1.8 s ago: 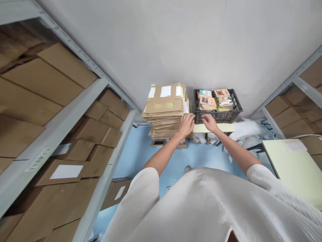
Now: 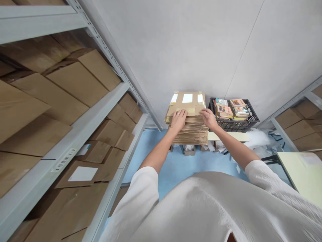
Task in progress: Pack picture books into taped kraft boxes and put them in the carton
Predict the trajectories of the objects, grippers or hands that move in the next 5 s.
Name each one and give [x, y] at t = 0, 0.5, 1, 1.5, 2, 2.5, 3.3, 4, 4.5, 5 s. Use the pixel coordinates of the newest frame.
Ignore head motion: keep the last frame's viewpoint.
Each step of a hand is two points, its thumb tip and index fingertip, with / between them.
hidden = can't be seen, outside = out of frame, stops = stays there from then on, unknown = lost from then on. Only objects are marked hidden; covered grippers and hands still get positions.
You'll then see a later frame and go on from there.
small kraft box with white labels: [187, 102] [185, 97] [188, 101] [195, 101] [212, 100] [271, 123] outside outside [318, 172] [309, 173]
left hand: [185, 117]/[189, 112] [182, 112]/[187, 105] [186, 114]/[192, 108] [185, 118]/[188, 108] [203, 112]/[206, 105] [256, 128]/[263, 126] [315, 167]/outside [310, 155]/[320, 158] [303, 155]/[307, 155] [293, 160]/[292, 159]
right hand: [202, 115]/[198, 113] [200, 116]/[198, 107] [195, 112]/[191, 107] [205, 112]/[200, 106] [222, 113]/[219, 107] [276, 140]/[274, 132] outside [307, 164]/[310, 165] [320, 181]/[319, 180] outside

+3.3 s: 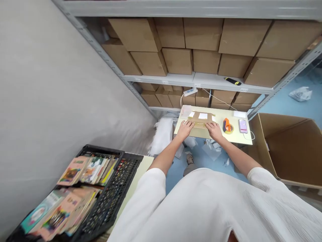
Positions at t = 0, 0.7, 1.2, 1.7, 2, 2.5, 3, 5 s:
small kraft box with white labels: [201, 121] [197, 116] [196, 117] [197, 119] [197, 120] [200, 114] [204, 111] [204, 114]
left hand: [189, 128]/[195, 124] [184, 115]/[187, 109] [184, 117]/[185, 113] [186, 123]/[186, 122] [187, 124]/[186, 121] [188, 116]/[187, 114] [194, 103]/[193, 104] [197, 113]/[198, 107]
right hand: [209, 129]/[204, 124] [189, 124]/[191, 120] [201, 120]/[201, 118] [209, 117]/[208, 116] [209, 117]/[209, 115] [212, 113]/[213, 113] [219, 113]/[217, 113] unknown

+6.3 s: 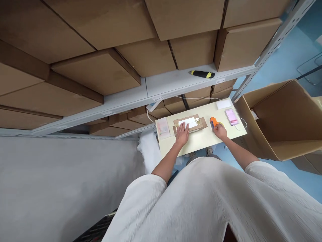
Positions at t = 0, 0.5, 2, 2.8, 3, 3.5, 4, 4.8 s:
orange and blue tape dispenser: [215, 124] [214, 123] [192, 118] [196, 118] [194, 119] [188, 121] [185, 121] [183, 121]
left hand: [188, 131]/[189, 124] [188, 130]/[189, 125] [182, 131]/[185, 126] [190, 118]/[186, 117] [188, 121]/[183, 117] [176, 123]/[169, 119] [172, 127]/[166, 124] [177, 127]/[174, 124]
right hand: [213, 129]/[215, 129] [215, 128]/[215, 127] [199, 123]/[200, 116] [203, 122]/[202, 116] [201, 123]/[201, 116] [200, 123]/[197, 117] [198, 121]/[195, 117] [195, 121]/[194, 117]

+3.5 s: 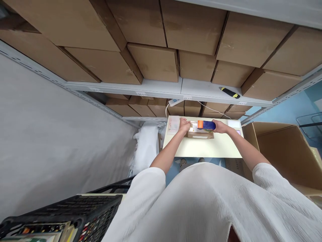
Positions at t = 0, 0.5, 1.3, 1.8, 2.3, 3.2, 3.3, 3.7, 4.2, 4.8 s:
small kraft box with white labels: [200, 132] [200, 132] [201, 131] [200, 132] [202, 133] [206, 135] [206, 135] [204, 134] stops
orange and blue tape dispenser: [206, 126] [204, 125] [201, 125] [201, 126] [202, 126] [210, 128] [209, 128] [206, 127] [208, 128] [221, 128]
left hand: [191, 125]/[186, 119] [184, 127]/[180, 122] [188, 129]/[186, 126] [190, 130]/[190, 121] [193, 133]/[194, 123] [195, 138]/[202, 123] [195, 138]/[202, 123] [194, 139]/[197, 125] stops
right hand: [212, 132]/[212, 126] [211, 130]/[210, 125] [208, 129]/[208, 125] [209, 130]/[208, 126] [211, 132]/[209, 127] [216, 135]/[214, 129] [215, 135]/[214, 129] [213, 132]/[211, 127] [216, 134]/[213, 128] [227, 134]/[225, 129]

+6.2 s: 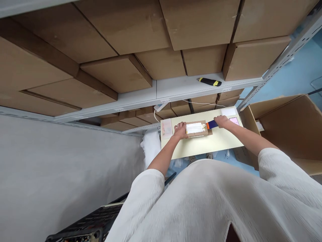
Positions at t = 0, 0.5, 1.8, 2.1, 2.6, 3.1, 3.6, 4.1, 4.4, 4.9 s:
orange and blue tape dispenser: [212, 124] [216, 125] [222, 128] stops
left hand: [190, 138]/[188, 122] [190, 138]/[188, 122] [192, 126]/[185, 119] [185, 126]/[184, 122] [183, 127]/[183, 126] [186, 132]/[182, 127] [185, 132]/[180, 128] [180, 138]/[177, 133] [184, 136]/[186, 134] [186, 140]/[187, 139]
right hand: [219, 128]/[215, 121] [216, 131]/[220, 127] [197, 125]/[203, 118] [204, 123]/[208, 120] [203, 122]/[205, 121] [202, 128]/[205, 123] [201, 128]/[206, 122] [207, 134]/[211, 131] [209, 131]/[209, 129] [207, 128]/[206, 131]

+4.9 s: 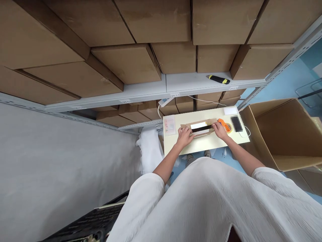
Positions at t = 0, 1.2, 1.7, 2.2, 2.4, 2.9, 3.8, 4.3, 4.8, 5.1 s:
pale pink picture book: [170, 125] [169, 124] [170, 124] [173, 112] [191, 111] [200, 128] [200, 128] hidden hidden hidden
left hand: [192, 135]/[192, 135] [168, 129]/[165, 129] [170, 130]/[165, 128] [170, 121]/[165, 119] [181, 121]/[180, 118] [191, 125]/[191, 123] [191, 134]/[188, 124] [194, 134]/[196, 126] stops
right hand: [213, 124]/[211, 127] [207, 134]/[202, 119] [206, 135]/[202, 118] [206, 135]/[202, 119] [205, 135]/[203, 118] [211, 129]/[214, 116] [208, 116]/[207, 115] [214, 125]/[212, 126] [229, 126]/[230, 126] [228, 125]/[229, 125]

